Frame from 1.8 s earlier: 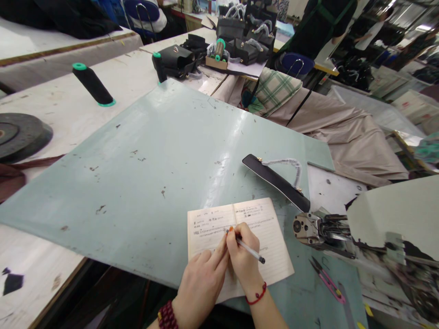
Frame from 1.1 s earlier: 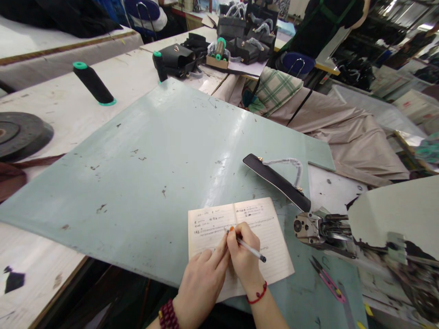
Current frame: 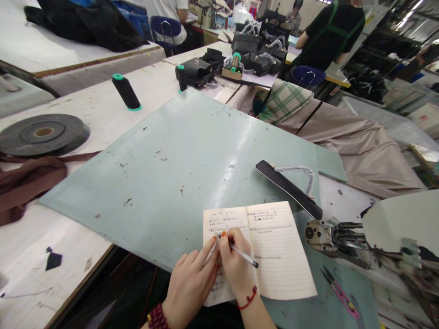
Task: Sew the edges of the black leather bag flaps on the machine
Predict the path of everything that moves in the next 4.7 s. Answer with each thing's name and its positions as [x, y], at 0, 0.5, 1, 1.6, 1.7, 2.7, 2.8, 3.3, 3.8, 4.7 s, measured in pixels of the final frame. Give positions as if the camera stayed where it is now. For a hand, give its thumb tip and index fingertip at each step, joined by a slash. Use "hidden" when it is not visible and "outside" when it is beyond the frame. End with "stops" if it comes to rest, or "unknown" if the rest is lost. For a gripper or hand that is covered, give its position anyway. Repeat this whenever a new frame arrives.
pen with black grip: [239, 251] [238, 251] [238, 252] [238, 252] [238, 253] [269, 262] [272, 263] [279, 302] [273, 317] [258, 320]
left hand: [214, 263]/[219, 246] [213, 263]/[218, 246] [213, 263]/[218, 247] [213, 263]/[219, 247] [213, 263]/[219, 247] [214, 266]/[220, 250] [221, 270]/[227, 250] [245, 290]/[247, 244] [246, 318]/[269, 282] [199, 316]/outside

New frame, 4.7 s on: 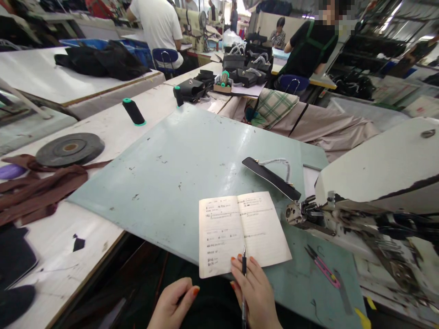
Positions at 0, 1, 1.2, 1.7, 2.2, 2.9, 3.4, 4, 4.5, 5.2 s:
lined paper notebook: [242, 231] [242, 231] [242, 231] [242, 231] [242, 232] [228, 237] stops
pen with black grip: [244, 283] [250, 273] [246, 272] [255, 250] [305, 260] [288, 256] [282, 240] [274, 233] stops
left hand: [196, 286]/[186, 305] [198, 273]/[205, 270] [204, 256]/[211, 248] [223, 241]/[229, 232] [251, 272]/[259, 255] [230, 269]/[242, 256] [243, 248]/[248, 238] [244, 247]/[252, 235] stops
right hand: [238, 277]/[230, 269] [247, 273]/[236, 263] [242, 272]/[232, 262] [248, 255]/[244, 228] [288, 239]/[284, 241] [271, 237]/[267, 235] [265, 223]/[266, 225] [259, 219]/[260, 229] stops

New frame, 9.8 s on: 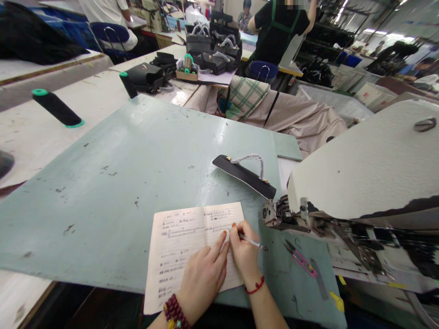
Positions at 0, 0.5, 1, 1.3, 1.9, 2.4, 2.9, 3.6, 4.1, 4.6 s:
lined paper notebook: [205, 249] [205, 249] [205, 249] [205, 249] [205, 249] [205, 249] [205, 249] [204, 265] [194, 259] [195, 263]
pen with black grip: [250, 239] [252, 240] [248, 241] [247, 241] [263, 250] [242, 302] outside [234, 266] [231, 269] [233, 270]
left hand: [221, 259]/[229, 242] [221, 260]/[228, 243] [220, 259]/[228, 241] [221, 259]/[228, 242] [214, 263]/[220, 241] [215, 313]/[212, 260] outside/[220, 295] [205, 229]/[198, 231] [204, 300]/[193, 299] [207, 310]/[196, 310]
right hand: [234, 225]/[234, 237] [236, 225]/[237, 237] [232, 226]/[232, 238] [232, 226]/[233, 238] [246, 237]/[245, 238] [223, 292]/[228, 305] outside [240, 283]/[238, 270] [224, 298]/[224, 297] [229, 294]/[226, 296]

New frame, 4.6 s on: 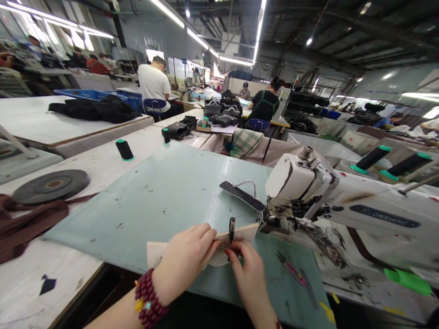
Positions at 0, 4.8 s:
left hand: [218, 240]/[212, 246] [230, 279]/[221, 257]
right hand: [229, 249]/[227, 252] [272, 302]/[258, 298]

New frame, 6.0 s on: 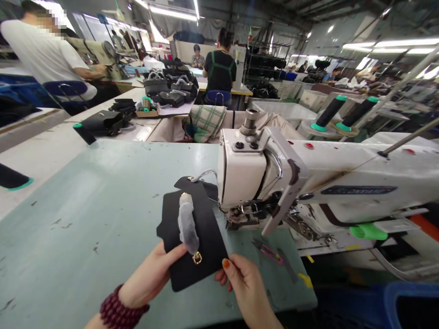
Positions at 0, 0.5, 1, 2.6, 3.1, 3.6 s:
black leather bag flap with wrapped handle: [192, 234] [203, 203] [204, 201] stops
left hand: [192, 241]/[197, 234] [210, 204]/[209, 197] [212, 203]/[212, 196] unknown
right hand: [223, 256]/[218, 277] [229, 224]/[221, 242] [228, 222]/[220, 237] unknown

